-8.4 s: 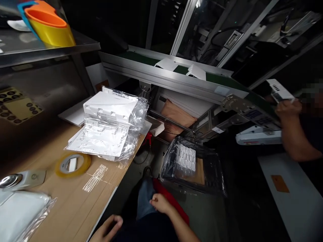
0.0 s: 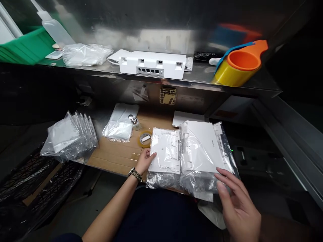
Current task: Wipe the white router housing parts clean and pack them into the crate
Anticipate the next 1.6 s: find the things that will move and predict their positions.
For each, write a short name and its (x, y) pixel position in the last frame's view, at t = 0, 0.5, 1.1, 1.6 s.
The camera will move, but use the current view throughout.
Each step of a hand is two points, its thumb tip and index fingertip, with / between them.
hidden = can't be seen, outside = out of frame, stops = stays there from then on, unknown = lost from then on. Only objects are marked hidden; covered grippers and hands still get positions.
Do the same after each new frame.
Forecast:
bagged flat white router panel: (165, 153) (133, 146) (116, 158) (126, 158)
bagged flat white router panel: hidden (163, 153) (156, 152) (157, 151)
left hand: (155, 152)/(156, 152) (125, 146)/(123, 145) (108, 155)/(111, 153) (119, 156)/(123, 152)
right hand: (218, 187)/(216, 178) (166, 175)/(174, 164) (165, 153)/(172, 153) (165, 154)/(171, 155)

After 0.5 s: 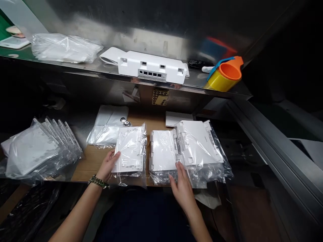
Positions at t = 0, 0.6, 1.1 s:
bagged flat white router panel: (130, 151) (110, 167) (122, 165)
bagged flat white router panel: (164, 153) (154, 153) (155, 153)
left hand: (122, 152)/(118, 151) (101, 165)/(102, 163) (115, 164)/(117, 159)
right hand: (171, 174)/(175, 162) (163, 153)/(169, 152) (164, 154)/(168, 154)

